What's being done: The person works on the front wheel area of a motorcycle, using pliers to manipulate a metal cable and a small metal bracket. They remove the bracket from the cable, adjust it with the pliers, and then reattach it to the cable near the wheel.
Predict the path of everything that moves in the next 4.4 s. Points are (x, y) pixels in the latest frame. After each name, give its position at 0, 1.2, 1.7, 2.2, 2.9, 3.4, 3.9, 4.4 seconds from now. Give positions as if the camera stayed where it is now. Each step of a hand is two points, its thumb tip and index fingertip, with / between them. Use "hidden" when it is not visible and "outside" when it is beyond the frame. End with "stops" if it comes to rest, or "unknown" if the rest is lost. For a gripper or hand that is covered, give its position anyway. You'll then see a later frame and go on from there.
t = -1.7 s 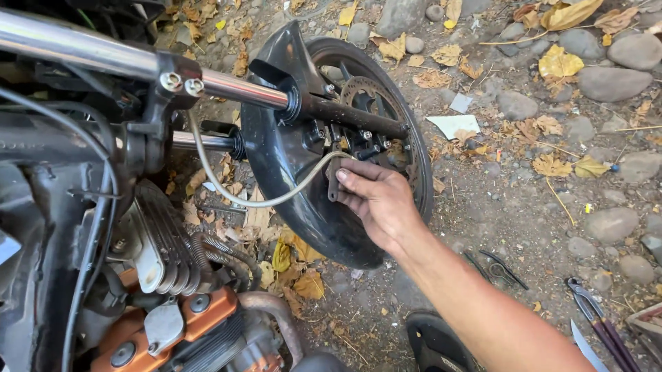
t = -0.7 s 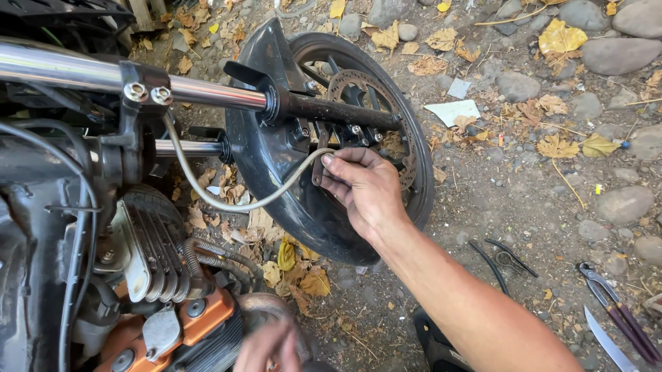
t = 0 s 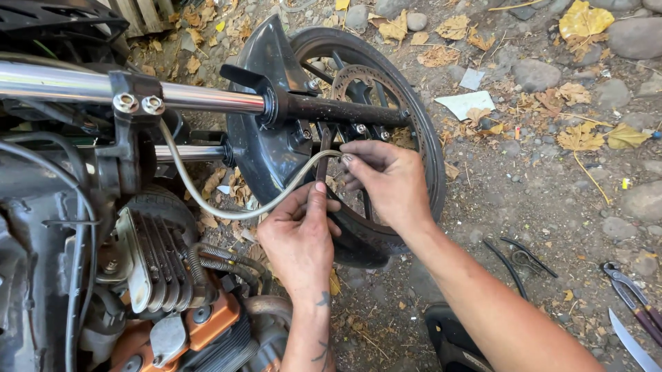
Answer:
left hand: (319, 189)/(322, 186) (321, 189)/(321, 182) (327, 190)/(323, 182) (314, 189)/(321, 184) (320, 187)/(323, 187) (324, 190)/(326, 188) (321, 173)/(328, 175) (319, 182)/(312, 171)
right hand: (349, 164)/(344, 151) (340, 157)/(331, 143) (337, 157)/(331, 143) (341, 156)/(333, 146) (336, 158)/(331, 146) (333, 158)/(329, 146) (335, 161)/(332, 147) (339, 159)/(335, 142)

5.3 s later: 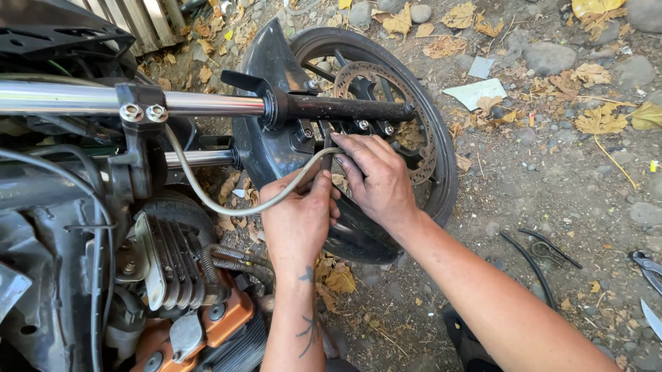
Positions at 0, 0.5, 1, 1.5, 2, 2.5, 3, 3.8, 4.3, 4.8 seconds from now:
small flat metal bracket: (327, 163) (328, 163) (328, 161) (328, 171) (331, 160) (332, 167) (334, 199) (459, 307) (457, 299) (454, 289)
pliers with maroon handles: (651, 272) (651, 272) (651, 272) (651, 272) (651, 272) (651, 272) (651, 272) (651, 272) (651, 272) (614, 269)
left hand: (322, 177)/(320, 163) (325, 175)/(321, 163) (325, 173)/(322, 165) (310, 159)/(326, 168) (328, 169)/(325, 159) (322, 169)/(327, 163) (331, 219)/(338, 213) (459, 314)/(459, 298) (455, 308)/(467, 307) (451, 304)/(463, 285)
right hand: (339, 155)/(332, 136) (341, 154)/(334, 133) (342, 155)/(330, 139) (337, 156)/(330, 140) (342, 154)/(331, 137) (342, 153)/(330, 139) (380, 190)/(368, 164) (476, 312)/(472, 305) (562, 312)/(563, 308) (651, 301)/(659, 302)

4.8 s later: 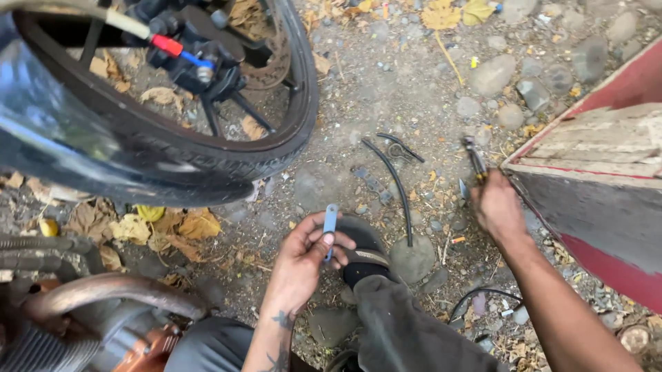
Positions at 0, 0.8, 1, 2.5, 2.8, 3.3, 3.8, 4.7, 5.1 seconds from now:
small flat metal bracket: (330, 223) (324, 218) (326, 214) (351, 235) (350, 229) (350, 234) (372, 264) (372, 289) (374, 325)
pliers with maroon handles: (479, 168) (323, 283) (315, 292) (306, 285) (289, 288) (298, 278) (354, 271) (390, 274) (407, 299)
left hand: (329, 240)/(339, 216) (324, 237)/(328, 212) (323, 229)/(326, 207) (332, 241)/(340, 229) (327, 236)/(337, 228) (325, 236)/(338, 231) (356, 284)/(365, 290) (354, 312)/(369, 314) outside/(381, 294)
right hand: (482, 186)/(487, 184) (411, 275)/(407, 265) (410, 279)/(406, 269) (421, 287)/(410, 266) (414, 277)/(404, 255) (417, 271)/(405, 250) (433, 265)/(432, 256) (446, 282)/(436, 268) (423, 314)/(437, 298)

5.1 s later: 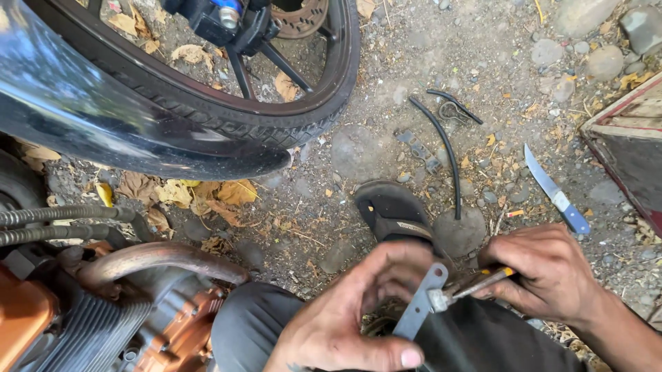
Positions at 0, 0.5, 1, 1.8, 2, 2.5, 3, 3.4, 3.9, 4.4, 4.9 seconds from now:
small flat metal bracket: (421, 302) (415, 310) (424, 260) (407, 265) (407, 264) (408, 298) (404, 297) (383, 257) (383, 242) (394, 257) (397, 259)
pliers with maroon handles: (479, 283) (470, 290) (477, 261) (450, 268) (444, 269) (454, 283) (446, 287) (425, 262) (428, 255) (436, 261) (435, 259)
left hand: (410, 358)/(437, 271) outside/(464, 287) (416, 297)/(410, 284) (390, 295)/(395, 288) (391, 294)/(395, 285) (417, 348)/(433, 251) (405, 342)/(428, 262) (382, 289)/(391, 233) (362, 250)/(373, 248) (389, 290)/(387, 279) (404, 292)/(396, 280)
right hand: (473, 292)/(489, 276) (464, 295)/(482, 281) (466, 270)/(468, 263) (462, 274)/(459, 246) (463, 277)/(450, 249) (452, 302)/(463, 277) (443, 302)/(445, 291) (428, 277)/(414, 258) (436, 265)/(408, 230) (429, 273)/(437, 261) (423, 275)/(419, 270)

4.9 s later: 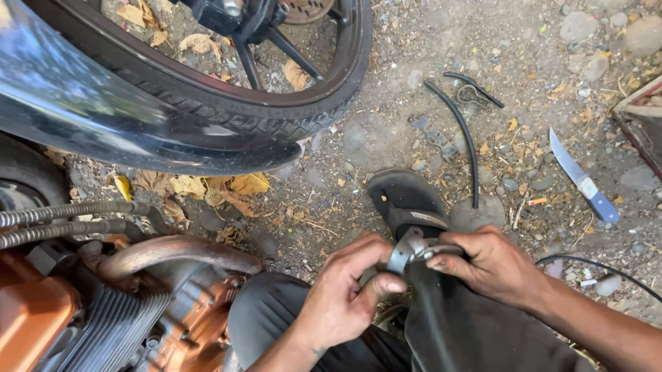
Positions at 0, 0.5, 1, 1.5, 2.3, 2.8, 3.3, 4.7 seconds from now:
small flat metal bracket: (403, 251) (392, 217) (394, 219) (393, 219) (400, 248) (408, 221) (411, 254) (369, 210)
pliers with maroon handles: (444, 250) (434, 226) (435, 228) (434, 230) (440, 246) (441, 230) (445, 251) (473, 250)
left hand: (409, 285)/(401, 272) (391, 241)/(398, 242) (394, 242)/(403, 238) (394, 240)/(396, 250) (409, 282)/(421, 222) (427, 255)/(430, 198) (420, 296)/(431, 234) (391, 216)/(383, 193)
right hand: (431, 267)/(428, 262) (431, 241)/(423, 254) (436, 241)/(426, 256) (432, 245)/(429, 253) (439, 257)/(448, 269) (439, 234)/(445, 254) (442, 266)/(448, 265) (501, 284)/(472, 260)

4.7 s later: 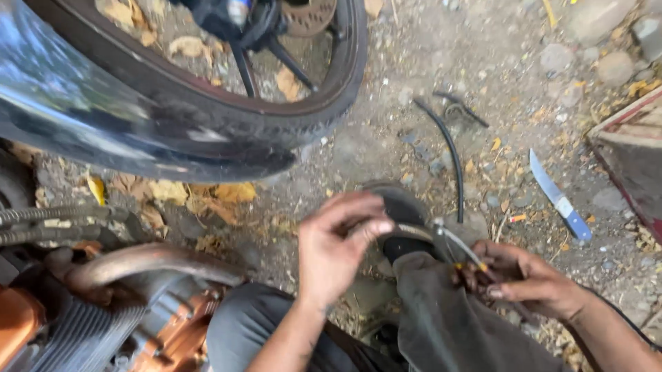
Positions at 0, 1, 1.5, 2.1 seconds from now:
small flat metal bracket: (370, 219) (403, 218) (397, 209) (359, 189)
pliers with maroon handles: (468, 259) (441, 227) (458, 227) (504, 203)
left hand: (394, 226)/(385, 202) (395, 249)/(388, 191) (411, 240)/(394, 191) (365, 200)/(367, 181)
right hand: (496, 294)/(466, 268) (471, 281)/(440, 244) (466, 257)/(446, 241) (494, 235)/(506, 211)

